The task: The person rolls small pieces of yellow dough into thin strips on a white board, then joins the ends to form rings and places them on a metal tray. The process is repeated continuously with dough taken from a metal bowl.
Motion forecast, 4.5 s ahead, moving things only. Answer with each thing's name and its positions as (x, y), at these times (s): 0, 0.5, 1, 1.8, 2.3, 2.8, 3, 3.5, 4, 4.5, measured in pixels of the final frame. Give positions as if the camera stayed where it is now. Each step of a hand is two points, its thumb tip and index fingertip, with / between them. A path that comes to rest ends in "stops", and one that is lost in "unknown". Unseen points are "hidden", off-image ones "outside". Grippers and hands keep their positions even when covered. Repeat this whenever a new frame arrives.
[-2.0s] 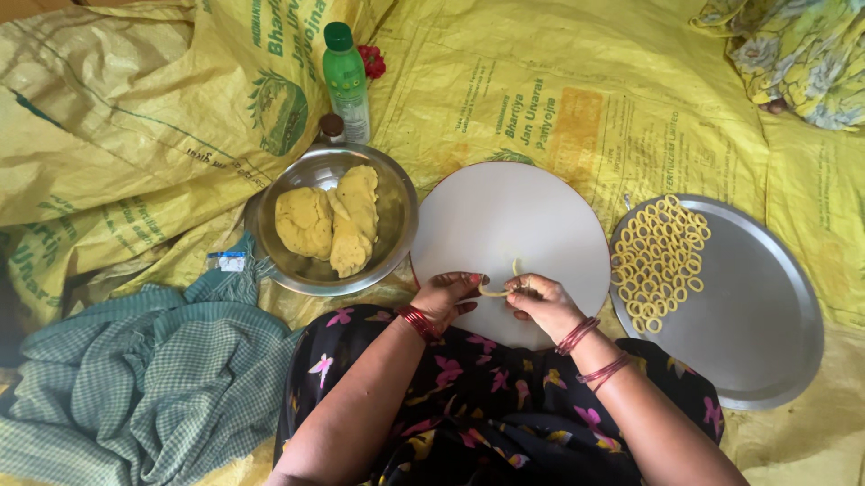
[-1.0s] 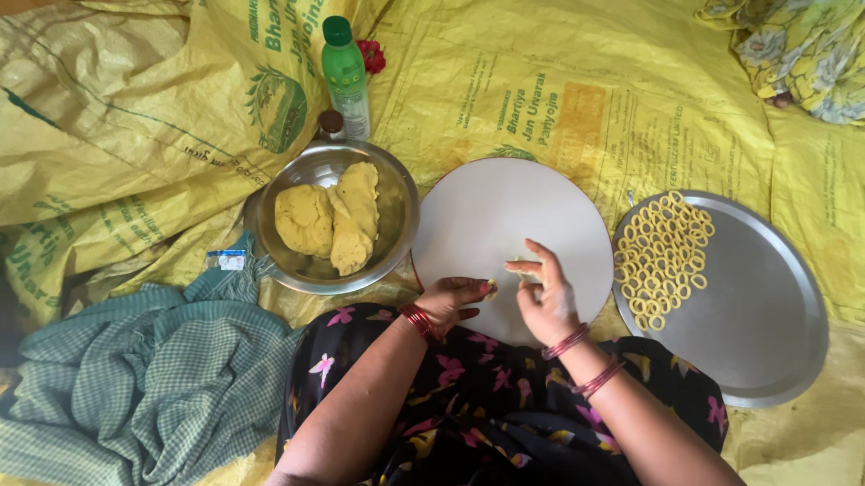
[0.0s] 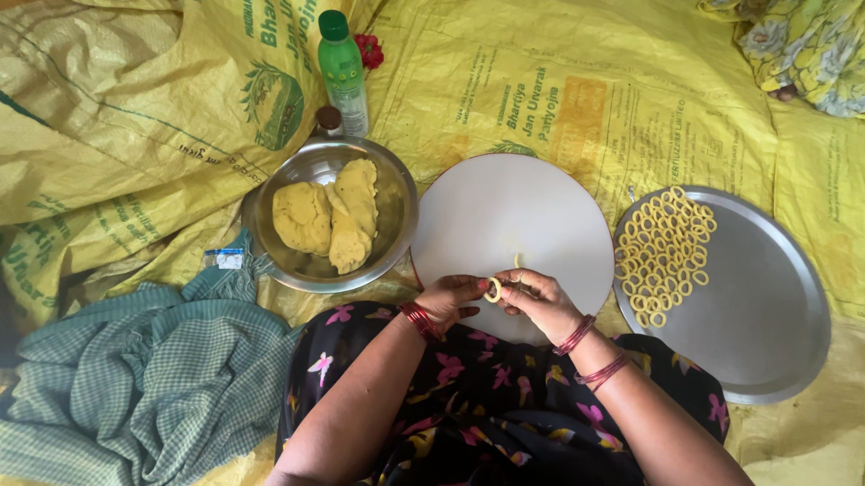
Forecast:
yellow dough strip: (493, 289) (494, 289) (497, 288) (489, 292) (487, 311) (459, 281) (461, 282) (464, 281) (473, 274) (473, 274)
yellow dough strip: (516, 262) (516, 262) (516, 262) (516, 262) (516, 262) (520, 272) (518, 269) (523, 275) (521, 269) (534, 266)
left hand: (485, 282)/(493, 288) (483, 281)/(492, 287) (486, 282)/(490, 288) (483, 301)/(483, 292) (486, 305)/(484, 306) (455, 280)/(449, 268) (459, 279)/(453, 270) (457, 275)/(456, 274) (438, 247)/(462, 256) (428, 244)/(451, 251)
right hand: (506, 289)/(496, 282) (506, 289)/(498, 288) (508, 287)/(501, 286) (499, 300)/(496, 291) (496, 318)/(490, 314) (531, 294)/(525, 275) (523, 307)/(512, 281) (545, 273)/(547, 264) (529, 295)/(521, 271) (544, 297)/(529, 276)

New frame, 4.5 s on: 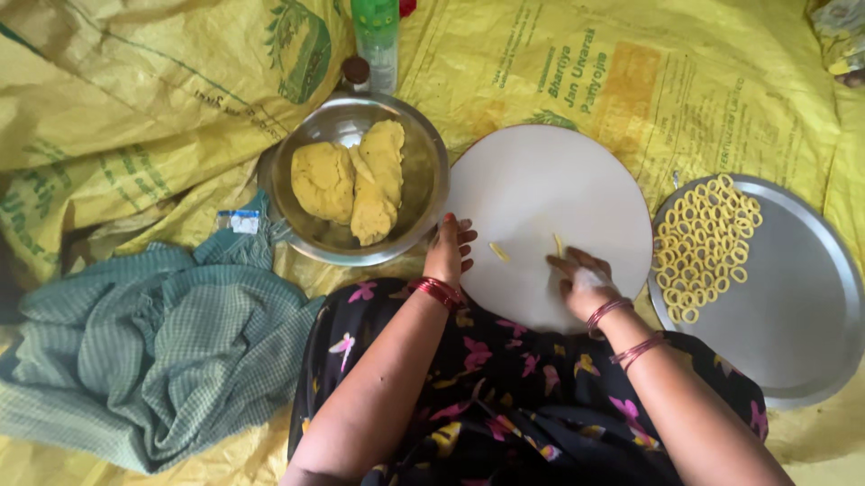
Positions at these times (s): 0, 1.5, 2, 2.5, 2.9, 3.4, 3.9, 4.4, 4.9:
yellow dough strip: (499, 251) (499, 251) (499, 251) (499, 251) (499, 251) (499, 251) (499, 251) (499, 251) (588, 247)
yellow dough strip: (558, 248) (598, 254) stops
left hand: (449, 217)/(470, 225) (440, 168)/(466, 177) (445, 168)/(468, 181) (444, 173)/(464, 184) (436, 183)/(455, 192) (409, 179)/(443, 185) (409, 177)/(443, 185) (379, 170)/(431, 167) (380, 179)/(420, 176)
right hand: (565, 281)/(551, 257) (501, 261)/(528, 224) (498, 262)/(523, 217) (498, 262)/(523, 217) (474, 298)/(479, 247) (471, 300)/(479, 248) (474, 294)/(484, 243) (669, 218)/(635, 219) (488, 299)/(517, 259)

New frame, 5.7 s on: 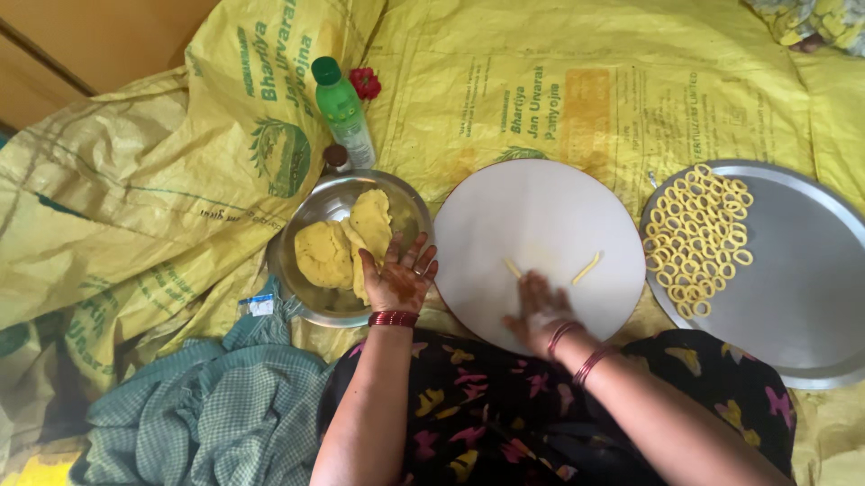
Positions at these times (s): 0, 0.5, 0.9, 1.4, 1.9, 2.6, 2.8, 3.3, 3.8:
yellow dough strip: (518, 273) (498, 290) (517, 280) (502, 299) (512, 287) hidden hidden hidden (519, 268)
right hand: (503, 319)/(521, 276) (485, 351)/(491, 305) (514, 336)/(524, 286) (506, 318)/(513, 273) (502, 314)/(513, 269) (503, 302)/(519, 256) (473, 328)/(483, 278) (476, 323)/(486, 273) (504, 298)/(525, 253)

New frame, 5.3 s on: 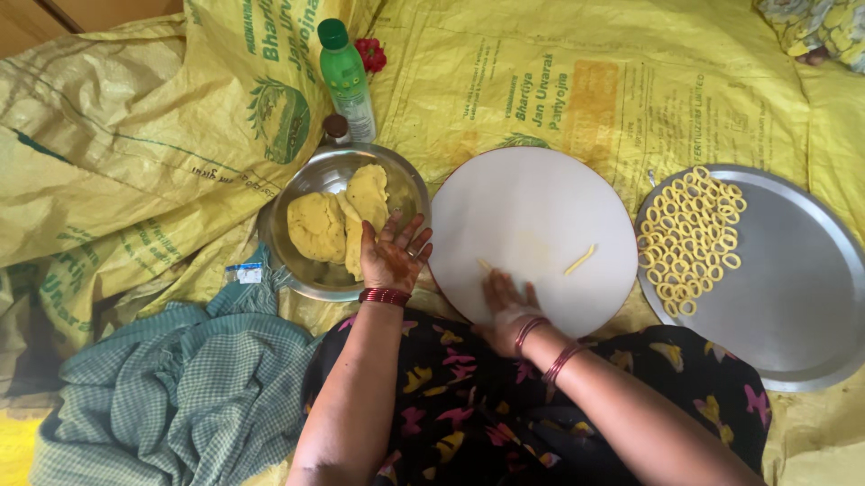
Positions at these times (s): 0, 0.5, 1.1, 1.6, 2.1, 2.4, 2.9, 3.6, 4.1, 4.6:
yellow dough strip: (489, 270) (522, 266) (525, 265) (504, 277) (506, 273) (523, 267) (506, 288) (510, 295) (507, 300) (504, 307)
left hand: (361, 221)/(401, 210) (364, 221)/(403, 209) (366, 221)/(403, 210) (399, 221)/(417, 218) (461, 259)/(463, 275) (485, 277)/(508, 310) (485, 276)/(499, 279) (493, 288)/(501, 286) (502, 297)/(509, 304) (502, 296)/(510, 302)
right hand: (473, 329)/(485, 278) (525, 318)/(541, 264) (523, 318)/(539, 266) (537, 298)/(545, 271) (508, 285)/(517, 285) (531, 261)/(524, 266) (532, 312)/(526, 310) (529, 296)/(527, 292) (518, 292)/(516, 282) (519, 299)/(502, 275)

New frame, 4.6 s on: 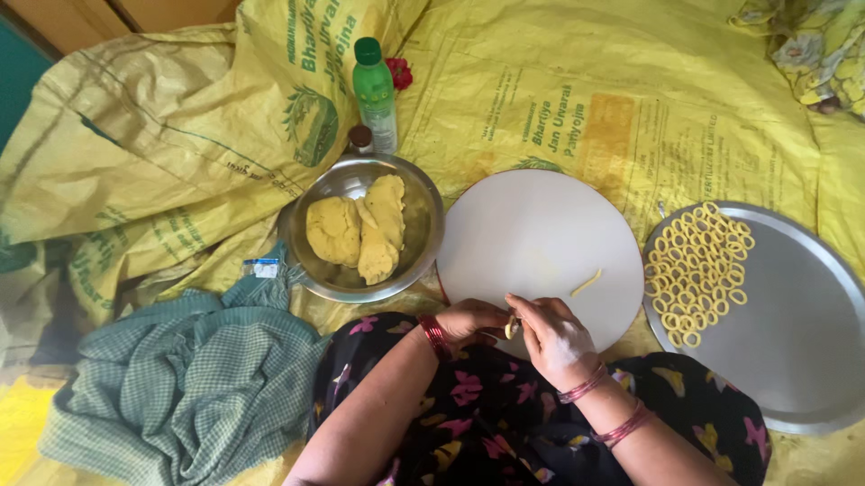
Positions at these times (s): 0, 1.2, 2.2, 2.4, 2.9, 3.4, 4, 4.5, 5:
yellow dough strip: (511, 327) (515, 317) (514, 323) (512, 325) (514, 320) (635, 271) (721, 347) hidden hidden
yellow dough strip: (585, 282) (585, 282) (585, 282) (585, 282) (585, 282) (585, 282) (585, 282) (585, 282) (558, 295)
left hand: (509, 317)/(516, 323) (502, 303)/(508, 311) (499, 297)/(508, 310) (505, 308)/(512, 318) (502, 298)/(511, 311) (494, 290)/(510, 305) (478, 281)/(495, 294) (474, 281)/(490, 290) (478, 288)/(490, 292)
right hand: (527, 320)/(512, 295) (530, 318)/(533, 287) (525, 323)/(527, 288) (522, 326)/(524, 288) (527, 320)/(528, 287) (647, 283)/(665, 258) (731, 333)/(732, 331) (631, 298)/(628, 286) (560, 305)/(558, 298)

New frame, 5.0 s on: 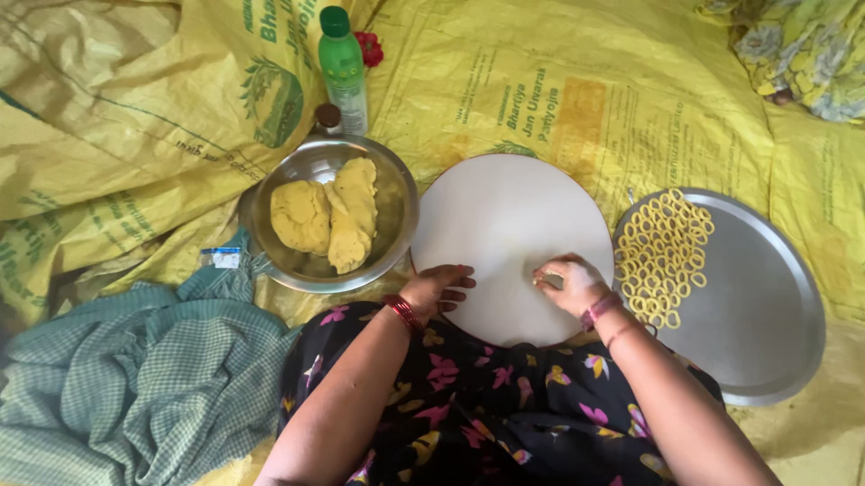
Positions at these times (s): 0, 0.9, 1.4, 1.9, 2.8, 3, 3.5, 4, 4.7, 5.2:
yellow dough strip: (542, 274) (505, 281) (493, 287) (498, 294) (492, 289) (490, 279) (480, 280) (486, 275) stops
left hand: (460, 269)/(470, 273) (479, 290)/(485, 289) (483, 291)/(487, 287) (483, 287)/(492, 295) (482, 282)/(492, 287) (486, 284)/(493, 286) (473, 265)/(489, 280) (473, 275)/(484, 279) (467, 262)/(479, 279) (473, 276)/(477, 280)
right hand: (540, 286)/(537, 278) (516, 291)/(519, 281) (485, 301)/(502, 293) (489, 306)/(494, 279) (784, 304)/(767, 286) (792, 328)/(776, 326) (704, 272)/(697, 273) (504, 281)/(488, 258) (485, 291)/(482, 276) (496, 280)/(489, 274)

